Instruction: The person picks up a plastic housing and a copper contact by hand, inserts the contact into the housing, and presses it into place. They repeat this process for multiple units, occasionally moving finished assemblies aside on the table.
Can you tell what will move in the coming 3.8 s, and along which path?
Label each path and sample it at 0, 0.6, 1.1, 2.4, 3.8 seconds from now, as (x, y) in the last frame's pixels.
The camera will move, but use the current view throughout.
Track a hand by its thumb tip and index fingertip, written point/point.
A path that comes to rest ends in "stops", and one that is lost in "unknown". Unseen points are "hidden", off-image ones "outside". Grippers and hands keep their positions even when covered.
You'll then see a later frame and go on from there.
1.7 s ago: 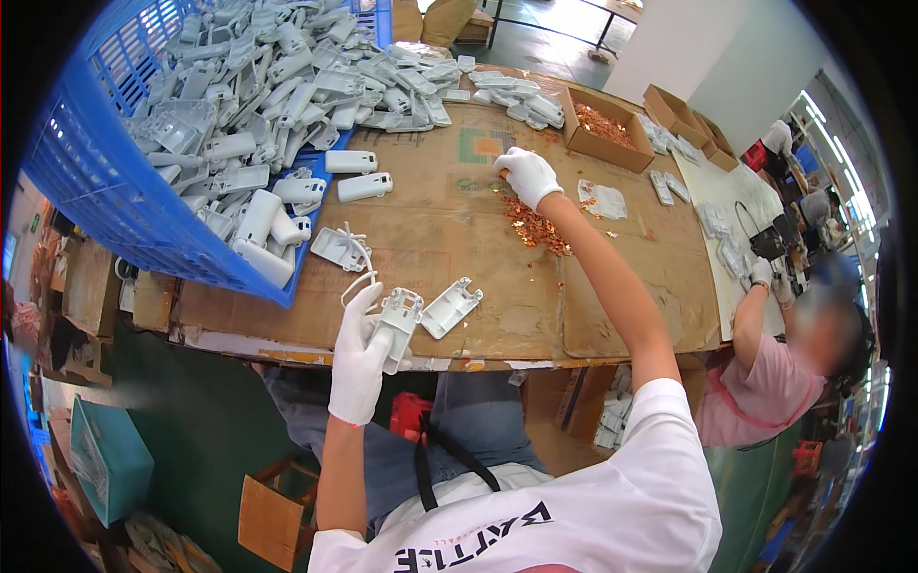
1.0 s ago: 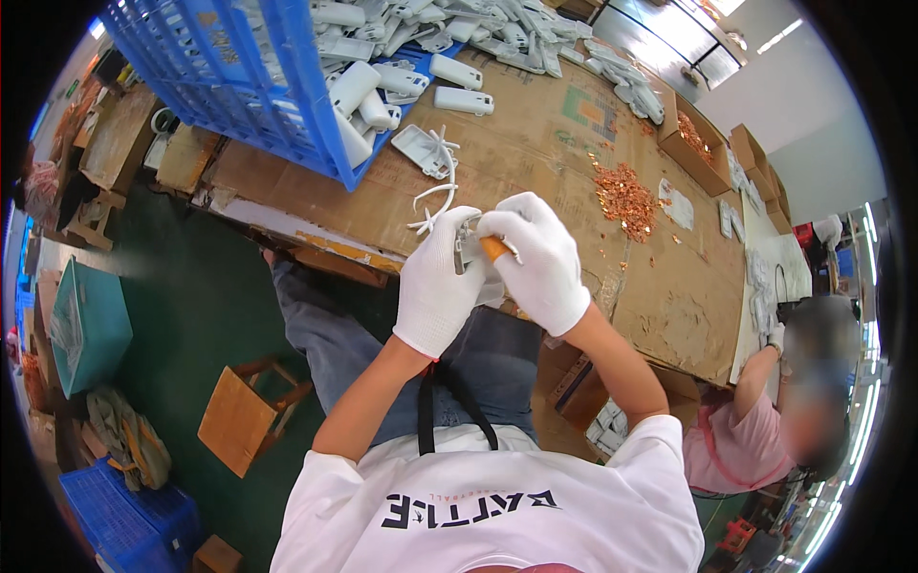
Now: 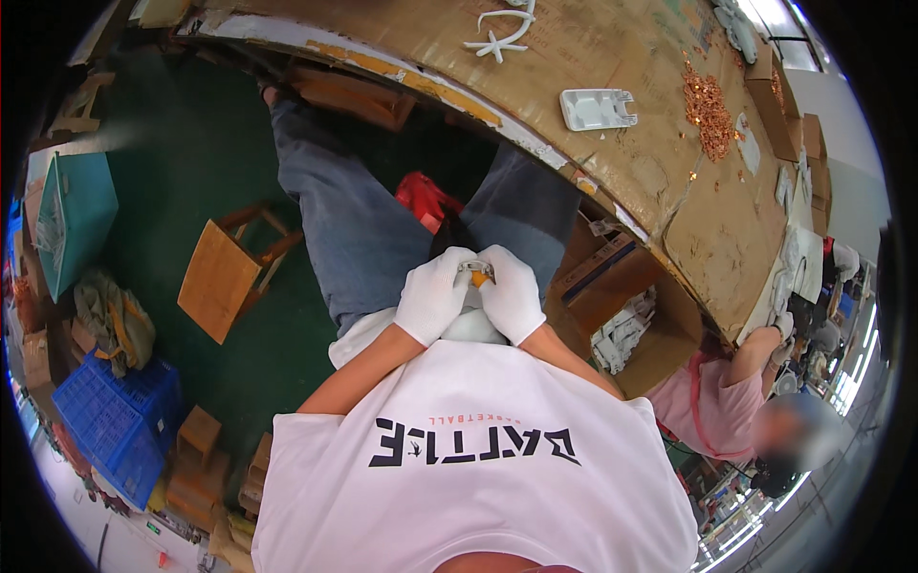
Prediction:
white plastic housing: (472, 276) (476, 281) (468, 240) (723, 28) hidden
left hand: (465, 272)/(468, 258) (468, 270)/(469, 258) (469, 237)/(466, 223) (407, 229)/(415, 211) (420, 159)/(428, 148)
right hand: (487, 275)/(480, 264) (484, 294)/(483, 261) (470, 292)/(490, 239) (721, 27)/(736, 35) outside

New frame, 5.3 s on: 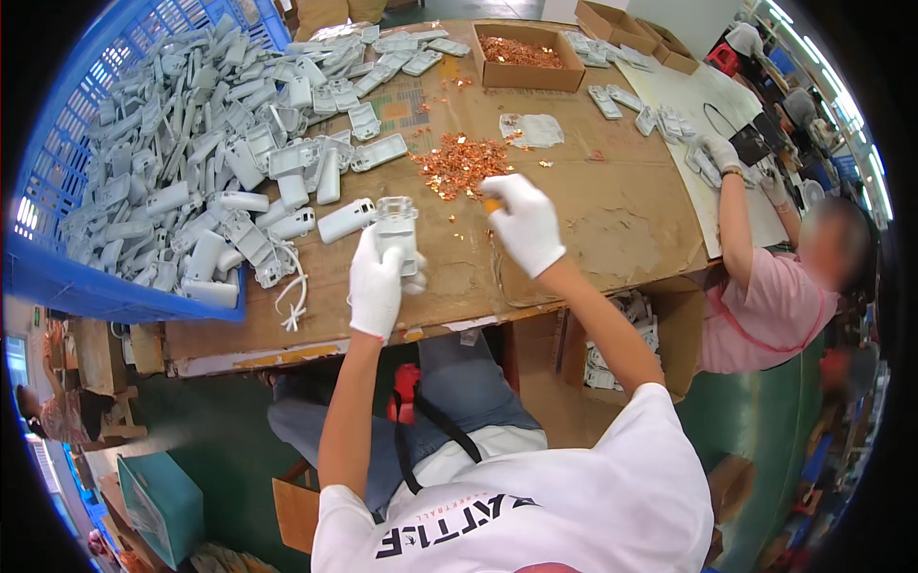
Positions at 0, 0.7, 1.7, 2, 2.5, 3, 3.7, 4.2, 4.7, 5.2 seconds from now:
white plastic housing: (397, 236) (451, 250) (469, 234) (482, 238) (494, 241) (613, 167) (644, 154) stops
white plastic housing: (347, 219) (347, 219) (347, 219) (347, 219) (347, 219) (347, 219) (357, 214) (370, 246) (402, 210) (412, 222)
left hand: (397, 254)/(399, 227) (442, 250)/(433, 208) (472, 233)/(465, 200) (480, 233)/(478, 213) (494, 237)/(491, 227) (407, 220)/(402, 179) (355, 232)/(356, 201) (361, 259)/(365, 211) (423, 227)/(410, 181) (446, 241)/(444, 207)
right hand: (488, 207)/(476, 189) (501, 214)/(497, 210) (474, 219)/(474, 207) (494, 230)/(489, 215) (501, 263)/(505, 223) (604, 185)/(629, 154) (537, 183)/(532, 170) (519, 178)/(515, 174) (485, 184)/(485, 165) (448, 230)/(457, 217)

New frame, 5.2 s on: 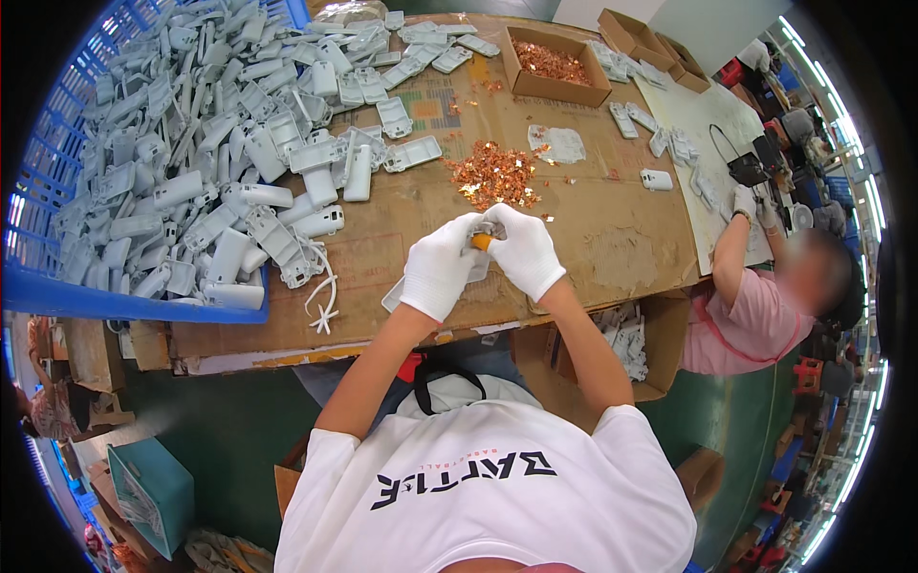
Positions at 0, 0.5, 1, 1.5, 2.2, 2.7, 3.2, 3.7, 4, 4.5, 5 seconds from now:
white plastic housing: (393, 297) (393, 297) (393, 297) (393, 297) (393, 297) (393, 297) (393, 297) (383, 309) (396, 281) (438, 257) (381, 252)
white plastic housing: (657, 179) (657, 179) (657, 179) (657, 179) (665, 164) (669, 157) hidden hidden hidden hidden hidden
white plastic housing: (480, 249) (488, 243) (494, 259) (519, 245) (664, 173) (678, 192) stops
left hand: (479, 249)/(481, 217) (487, 251)/(489, 225) (480, 246)/(482, 230) (496, 231)/(491, 223) (432, 290)/(437, 270) (400, 314)/(405, 294) (407, 323)/(413, 303) (382, 332)/(366, 296) (395, 294)/(386, 265) (439, 261)/(423, 215) (373, 240)/(354, 208)
right hand: (480, 237)/(488, 225) (488, 238)/(487, 222) (494, 243)/(494, 234) (494, 267)/(511, 220) (653, 200)/(641, 173) (668, 168)/(662, 154) (639, 192)/(640, 164) (544, 224)/(548, 213) (546, 222)/(545, 214) (476, 262)/(468, 249) (473, 286)/(468, 275)

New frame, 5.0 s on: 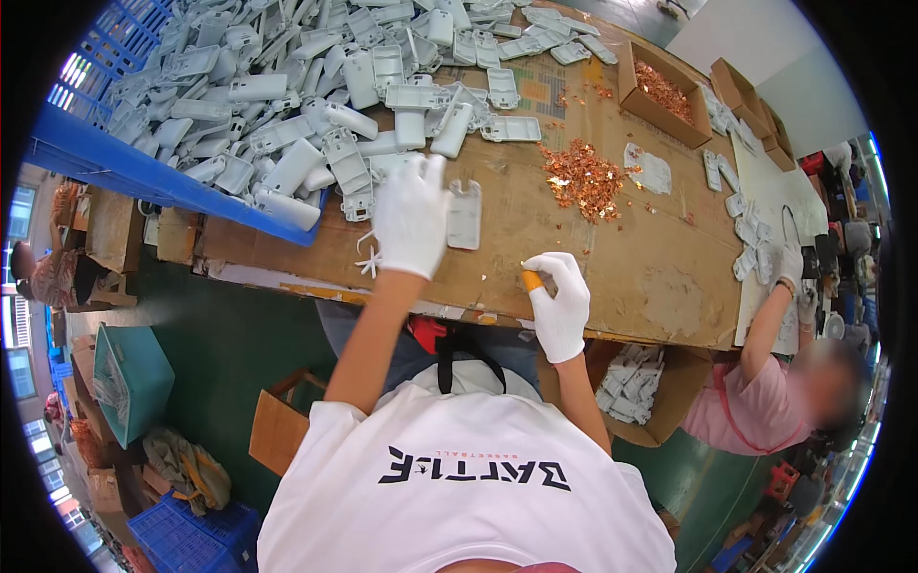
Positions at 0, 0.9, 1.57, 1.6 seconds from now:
white plastic housing: hidden (492, 172) (509, 247) (509, 247)
left hand: (446, 200)/(438, 162) (482, 181)/(479, 177) (498, 245)/(497, 207) (500, 246)/(499, 208)
right hand: (532, 278)/(532, 265) (560, 256)/(559, 241) (524, 247)/(529, 237) (522, 248)/(528, 238)

